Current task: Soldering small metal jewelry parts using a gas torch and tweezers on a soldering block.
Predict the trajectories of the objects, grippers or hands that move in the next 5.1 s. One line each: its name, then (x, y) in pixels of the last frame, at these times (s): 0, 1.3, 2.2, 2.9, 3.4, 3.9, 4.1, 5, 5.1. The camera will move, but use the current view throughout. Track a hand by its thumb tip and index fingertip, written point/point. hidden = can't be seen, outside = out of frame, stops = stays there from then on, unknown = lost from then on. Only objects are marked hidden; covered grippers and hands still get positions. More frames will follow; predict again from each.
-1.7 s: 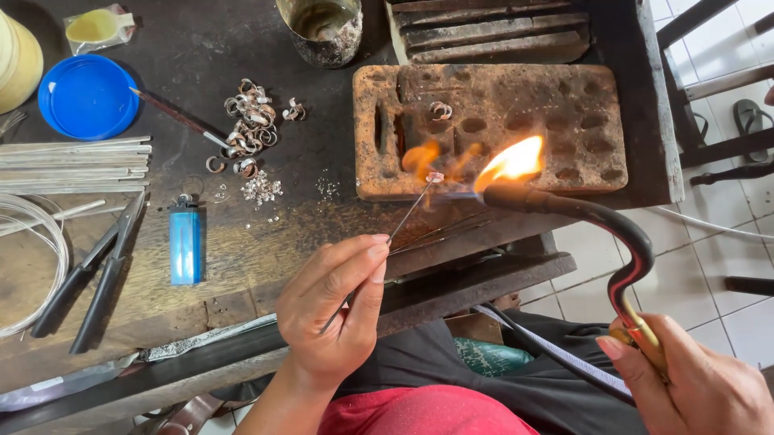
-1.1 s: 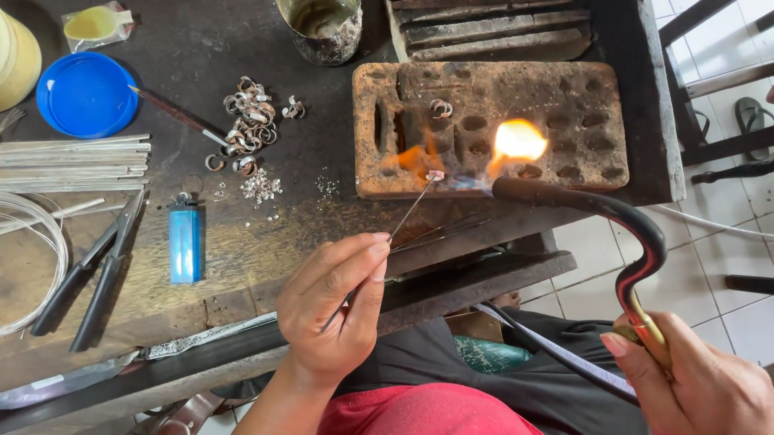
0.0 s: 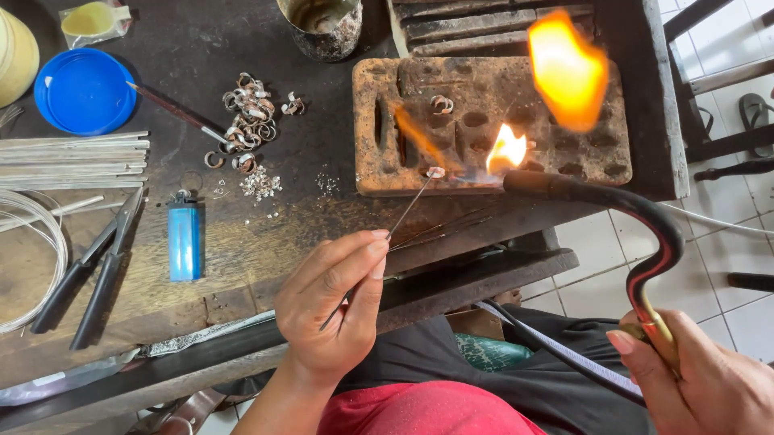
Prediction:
gas torch with curved neck: (670, 243) (722, 228) (753, 216) (705, 222) (740, 205) (765, 199) (747, 203) (727, 190) (717, 190)
thin metal soldering pick: (391, 233) (391, 233) (395, 232) (399, 231) (400, 227) (407, 141) (399, 148) (348, 229) (350, 227)
small silver ring: (435, 173) (435, 173) (435, 173) (437, 169) (440, 166) (447, 107) stops
left hand: (380, 259)/(383, 250) (380, 259)/(383, 250) (383, 257)/(390, 248) (389, 257)/(396, 247) (390, 254)/(394, 244) (394, 163)/(408, 150) (387, 167)/(397, 152) (336, 257)/(338, 242) (336, 257)/(338, 242)
right hand: (619, 338)/(627, 333) (631, 324)/(636, 329) (629, 313)/(626, 326) (617, 321)/(620, 327) (626, 311)/(625, 320) (638, 311)/(633, 328) (636, 314)/(635, 328) (688, 320)/(704, 345) (681, 317)/(708, 345)

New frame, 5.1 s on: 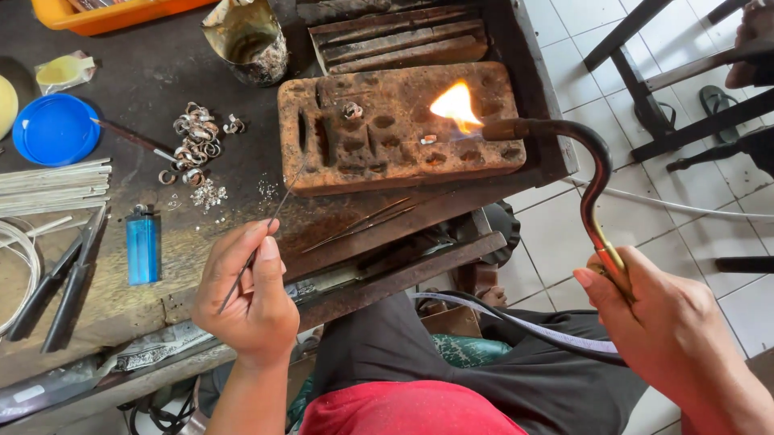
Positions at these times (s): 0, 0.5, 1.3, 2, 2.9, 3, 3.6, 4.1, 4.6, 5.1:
gas torch with curved neck: (602, 163) (608, 163) (611, 174) (618, 179) (618, 185) (618, 183) (616, 184) (612, 179) (628, 178) (612, 184)
thin metal soldering pick: (273, 219) (372, 213) (391, 191) stops
left hand: (263, 245)/(263, 231) (359, 241)/(366, 229) (384, 215)/(389, 204) stops
right hand: (589, 280)/(615, 302) (585, 275)/(589, 290) (582, 275)/(595, 295) (583, 279)/(588, 293) (588, 285)/(598, 295) (587, 282)/(601, 300) (587, 286)/(608, 305) (585, 281)/(590, 295) stops

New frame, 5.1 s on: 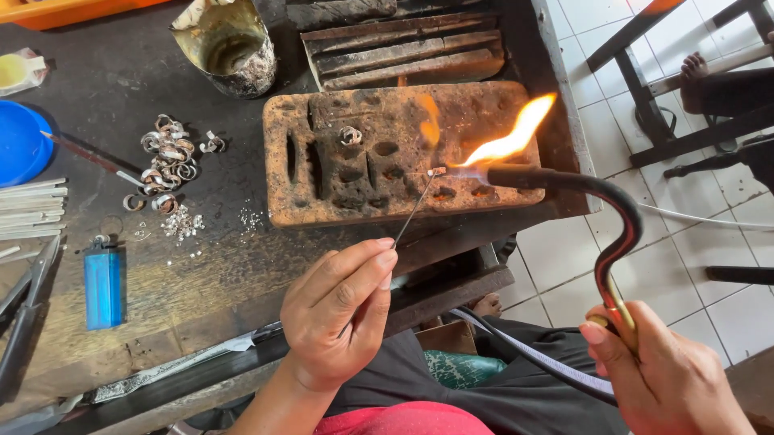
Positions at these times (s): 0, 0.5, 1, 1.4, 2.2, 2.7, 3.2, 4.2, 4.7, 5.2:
gas torch with curved neck: (633, 221) (638, 225) (635, 223) (644, 224) (689, 214) (635, 223) (643, 222) (648, 226) (656, 218) (649, 228)
right hand: (596, 330)/(603, 342) (599, 332)/(607, 346) (597, 329)/(601, 341) (603, 334)/(606, 341) (620, 327)/(620, 336) (599, 333)/(604, 340) (603, 330)/(608, 342) (610, 339)/(619, 352) (611, 333)/(613, 336) (605, 336)/(610, 346)

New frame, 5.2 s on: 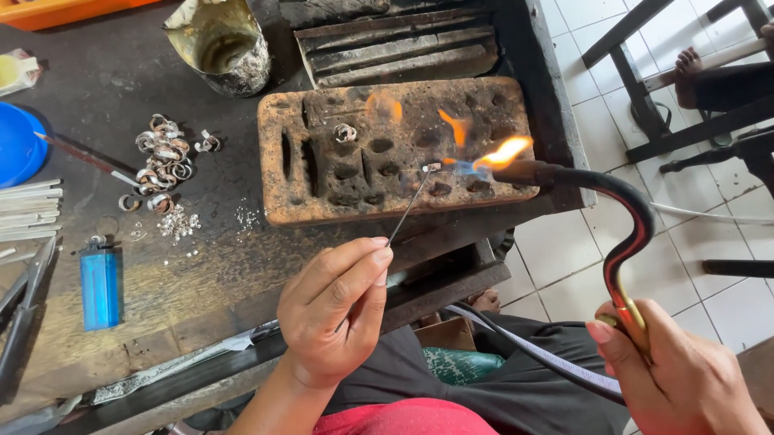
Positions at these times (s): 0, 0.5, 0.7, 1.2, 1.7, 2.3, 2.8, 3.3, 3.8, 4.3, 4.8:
gas torch with curved neck: (643, 220) (637, 218) (720, 201) (647, 216) (646, 200) (640, 214) (648, 217) (632, 216) (638, 215) (755, 192) (629, 188)
right hand: (601, 328)/(606, 338) (599, 327)/(607, 341) (629, 316)/(627, 327) (615, 330)/(618, 333) (609, 317)/(616, 328) (601, 327)/(614, 343) (605, 326)/(611, 342) (596, 322)/(604, 337) (599, 324)/(606, 342) (643, 314)/(637, 337) (613, 308)/(618, 320)

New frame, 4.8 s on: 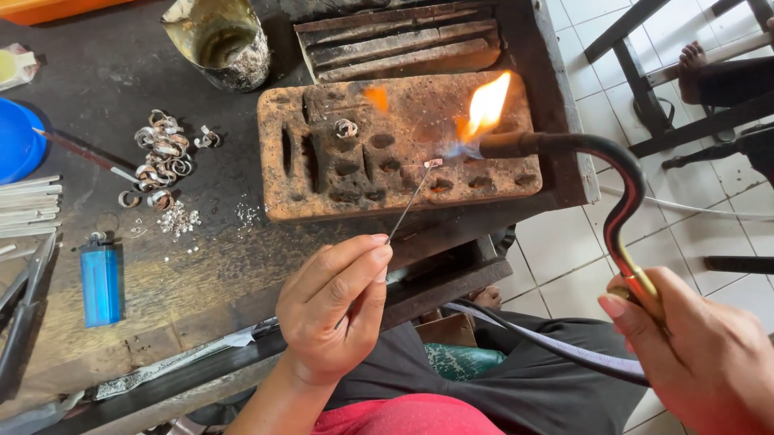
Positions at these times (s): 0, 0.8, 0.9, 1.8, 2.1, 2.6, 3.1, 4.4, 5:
gas torch with curved neck: (634, 184) (662, 116) (684, 121) (765, 186) (648, 213) (648, 215) (648, 215) (646, 212) (635, 214)
right hand: (616, 304)/(620, 317) (676, 257)/(685, 263) (680, 268)/(679, 272) (653, 313)/(642, 333) (607, 325)/(607, 326) (609, 323)/(606, 332) (607, 324)/(605, 332) (601, 322)/(606, 329) (598, 323)/(605, 333)

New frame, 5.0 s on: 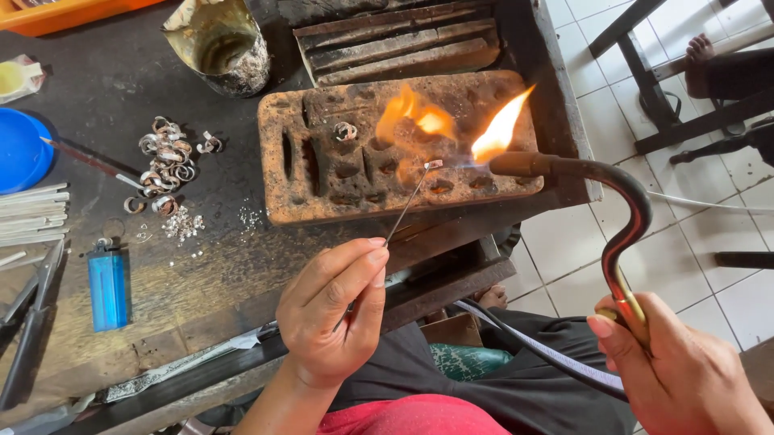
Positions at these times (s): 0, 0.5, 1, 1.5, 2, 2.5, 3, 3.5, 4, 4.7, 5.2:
gas torch with curved neck: (640, 211) (630, 212) (741, 182) (644, 209) (635, 211) (725, 190) (635, 212) (642, 211) (642, 210) (645, 210) (653, 213)
right hand: (603, 323)/(610, 333) (600, 324)/(604, 331) (644, 310)/(642, 326) (605, 322)/(611, 332) (600, 324)/(608, 333) (633, 313)/(630, 330) (599, 326)/(605, 336) (601, 323)/(605, 332) stops

